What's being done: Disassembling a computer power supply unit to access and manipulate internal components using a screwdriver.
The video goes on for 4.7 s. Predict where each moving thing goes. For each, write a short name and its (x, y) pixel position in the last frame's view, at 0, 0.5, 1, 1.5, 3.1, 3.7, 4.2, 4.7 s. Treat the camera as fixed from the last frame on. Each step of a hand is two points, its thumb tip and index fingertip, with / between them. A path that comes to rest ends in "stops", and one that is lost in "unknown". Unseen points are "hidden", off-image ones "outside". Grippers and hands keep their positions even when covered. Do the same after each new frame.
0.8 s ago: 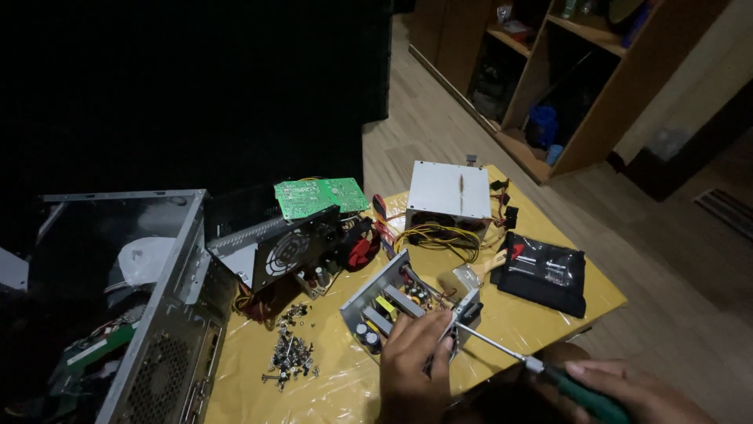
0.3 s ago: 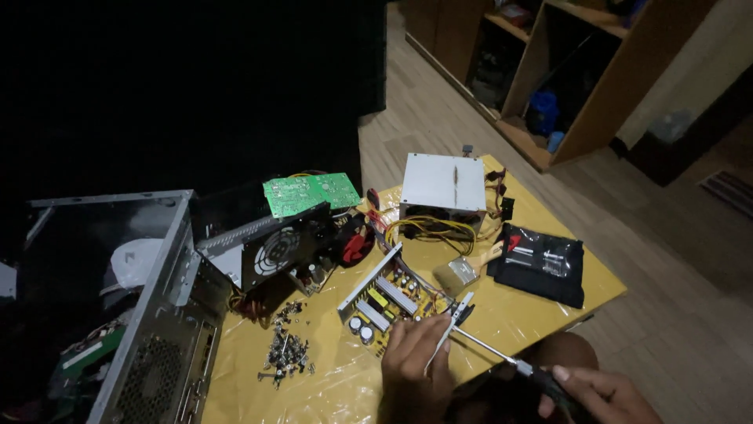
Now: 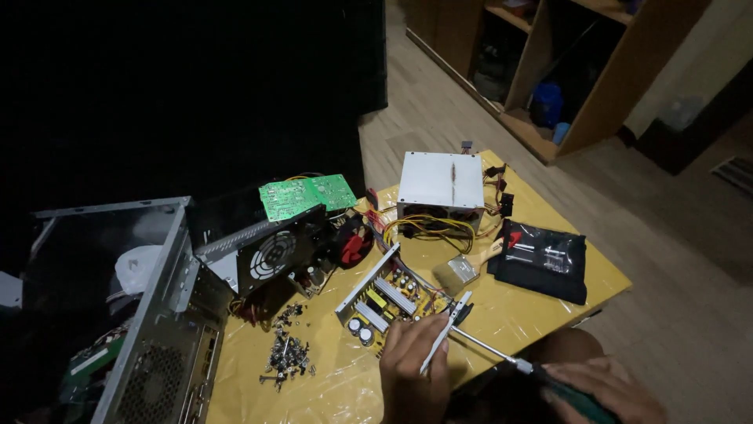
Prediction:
green-handled screwdriver: (526, 366) (525, 367) (522, 374) (522, 376) hidden hidden (522, 408) (530, 397)
left hand: (440, 338)/(446, 316) (442, 339)/(441, 315) (451, 333)/(447, 316) (457, 328)/(457, 325) (429, 385)/(416, 367) (421, 385)/(412, 368) (428, 382)/(417, 363) (435, 370)/(427, 359)
right hand: (554, 394)/(547, 364) (552, 378)/(545, 363) (552, 387)/(547, 373) (548, 414)/(542, 377) unknown

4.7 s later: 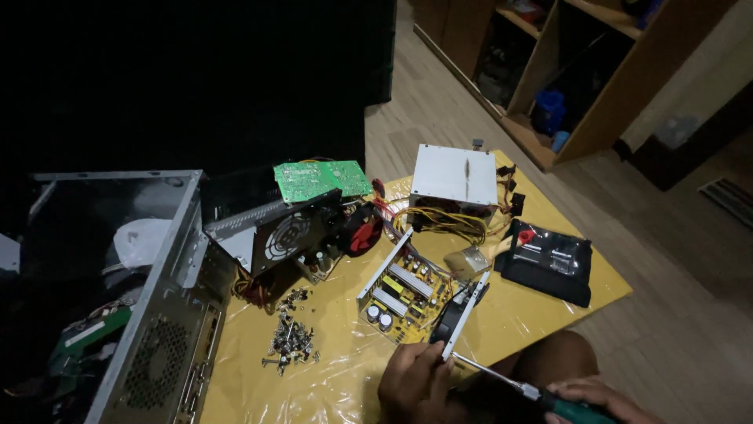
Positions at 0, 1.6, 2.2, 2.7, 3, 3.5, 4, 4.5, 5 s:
green-handled screwdriver: (529, 391) (497, 408) (479, 410) (468, 412) (483, 402) (484, 401) (481, 402) (496, 402) (514, 390)
left hand: (450, 357)/(441, 347) (326, 354)/(316, 341) (445, 365)/(433, 361) (439, 367)/(430, 373) (443, 361)/(436, 363) (443, 360)/(434, 363) (441, 356)/(434, 352) (450, 366)/(443, 348) (454, 348)/(455, 356)
right hand: (551, 419)/(552, 386) outside/(514, 414) unknown

